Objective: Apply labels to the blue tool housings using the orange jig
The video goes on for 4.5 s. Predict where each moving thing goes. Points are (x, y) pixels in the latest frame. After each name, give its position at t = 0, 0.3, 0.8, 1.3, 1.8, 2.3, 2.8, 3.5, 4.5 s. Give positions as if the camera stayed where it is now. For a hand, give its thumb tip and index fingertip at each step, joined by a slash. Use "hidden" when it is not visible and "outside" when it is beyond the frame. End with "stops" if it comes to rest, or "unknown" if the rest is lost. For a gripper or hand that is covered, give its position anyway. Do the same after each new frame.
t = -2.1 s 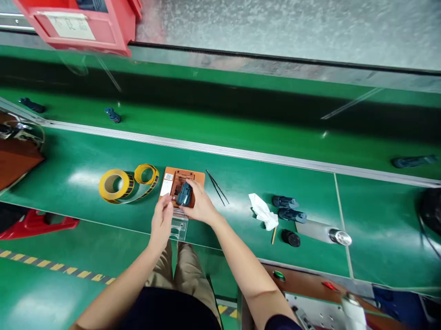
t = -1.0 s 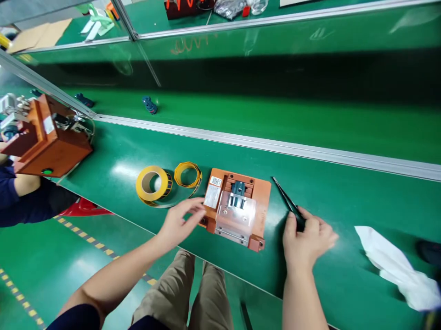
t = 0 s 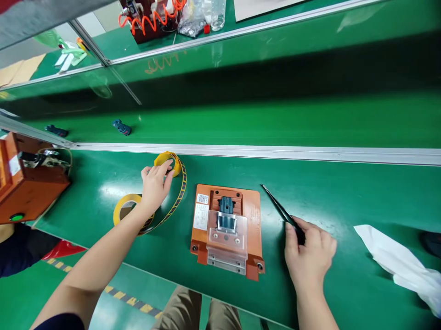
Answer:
black tweezers: (281, 212) (288, 212) (306, 199) (216, 171) (248, 186) (272, 207) stops
yellow label roll with loose strip: (143, 204) (144, 204) (141, 215) (138, 220) (139, 216) (140, 211) stops
left hand: (172, 171)/(174, 161) (187, 157)/(183, 157) (179, 179)/(177, 170) (178, 194)/(176, 199) (185, 174)/(176, 179) (189, 206)/(186, 191) (219, 272)/(226, 260) (223, 270)/(228, 252) (224, 266)/(231, 245)
right hand: (288, 226)/(294, 217) (292, 226)/(297, 219) (277, 208)/(273, 201) (201, 179)/(201, 174) (223, 194)/(225, 190) (246, 216)/(246, 212) stops

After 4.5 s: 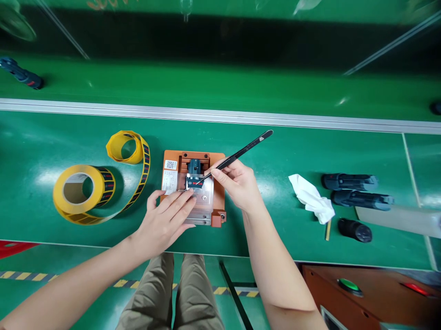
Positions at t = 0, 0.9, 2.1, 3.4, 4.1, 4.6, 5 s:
black tweezers: (238, 155) (284, 149) (240, 155) stops
left hand: (192, 221)/(198, 200) (201, 211)/(197, 177) (181, 217)/(181, 197) unknown
right hand: (212, 171)/(212, 169) (250, 157)/(248, 151) (206, 193)/(192, 185) unknown

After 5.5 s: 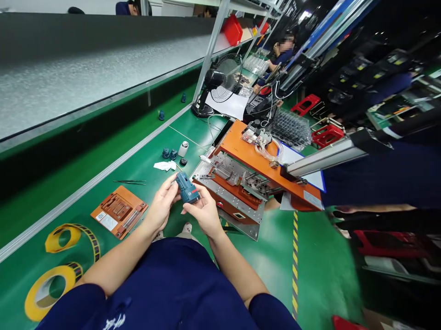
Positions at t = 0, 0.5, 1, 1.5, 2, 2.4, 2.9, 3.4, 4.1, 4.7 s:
blue tool housing: (186, 187) (217, 184) (232, 195) (232, 206) (227, 208) (227, 210) (229, 212) stops
left hand: (177, 180)/(181, 173) (219, 188)/(208, 170) (234, 196)/(226, 193) (235, 211)/(228, 202) (230, 214)/(225, 206) (229, 217)/(227, 208) (231, 219)/(227, 209) (235, 219)/(231, 209) (231, 219)/(228, 208) (229, 219)/(227, 209)
right hand: (182, 206)/(188, 186) (213, 202)/(217, 182) (229, 208)/(234, 192) (234, 204)/(233, 199) (228, 208)/(229, 205) (231, 210)/(230, 208) (232, 210)/(230, 209) (236, 210)/(234, 209) stops

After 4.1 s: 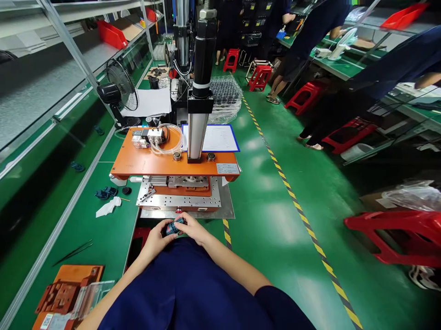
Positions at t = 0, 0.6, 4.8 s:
blue tool housing: (174, 226) (173, 227) (52, 193)
right hand: (173, 224)/(176, 221) (173, 225)/(176, 222) (65, 213)/(70, 209)

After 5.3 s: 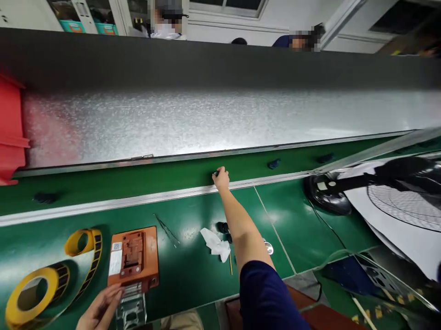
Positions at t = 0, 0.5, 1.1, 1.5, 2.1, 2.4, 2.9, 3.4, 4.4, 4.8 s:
blue tool housing: (217, 174) (123, 279) (125, 256) (127, 256) (131, 253) stops
black tweezers: (167, 230) (167, 230) (167, 230) (167, 230) (163, 229) (166, 232) (121, 250) (99, 247) (134, 244) (133, 245)
yellow label roll with loose strip: (48, 284) (48, 284) (48, 284) (48, 284) (45, 284) (49, 284) (39, 296) (38, 296) (49, 289) (49, 289)
clear hinged jig lid: (132, 310) (132, 310) (132, 310) (126, 321) (132, 271) stops
right hand: (212, 174)/(215, 170) (138, 266)/(129, 255) (123, 271)/(125, 240) (126, 267)/(129, 241) (167, 241)/(169, 238) (166, 246)/(168, 242) (111, 259)/(117, 251) (92, 255)/(100, 248) (129, 253)/(133, 249) (128, 253)/(133, 249)

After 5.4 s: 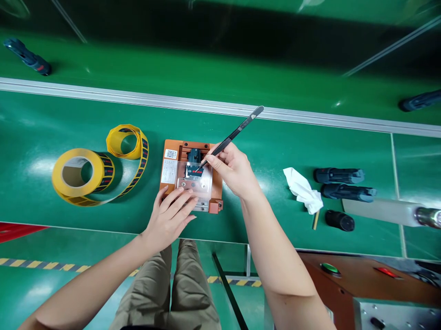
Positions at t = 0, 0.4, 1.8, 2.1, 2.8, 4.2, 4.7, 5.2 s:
black tweezers: (231, 138) (234, 138) (240, 156) (247, 151) stops
clear hinged jig lid: (194, 185) (194, 185) (192, 236) (190, 224) (190, 224) (190, 224) hidden hidden
left hand: (190, 213)/(198, 199) (190, 213)/(198, 200) (186, 253)/(190, 255) (181, 230)/(182, 214) (181, 216)/(179, 194) unknown
right hand: (206, 155)/(209, 154) (207, 157)/(210, 155) (241, 169)/(243, 160) (222, 179)/(214, 168) (201, 180)/(189, 175) unknown

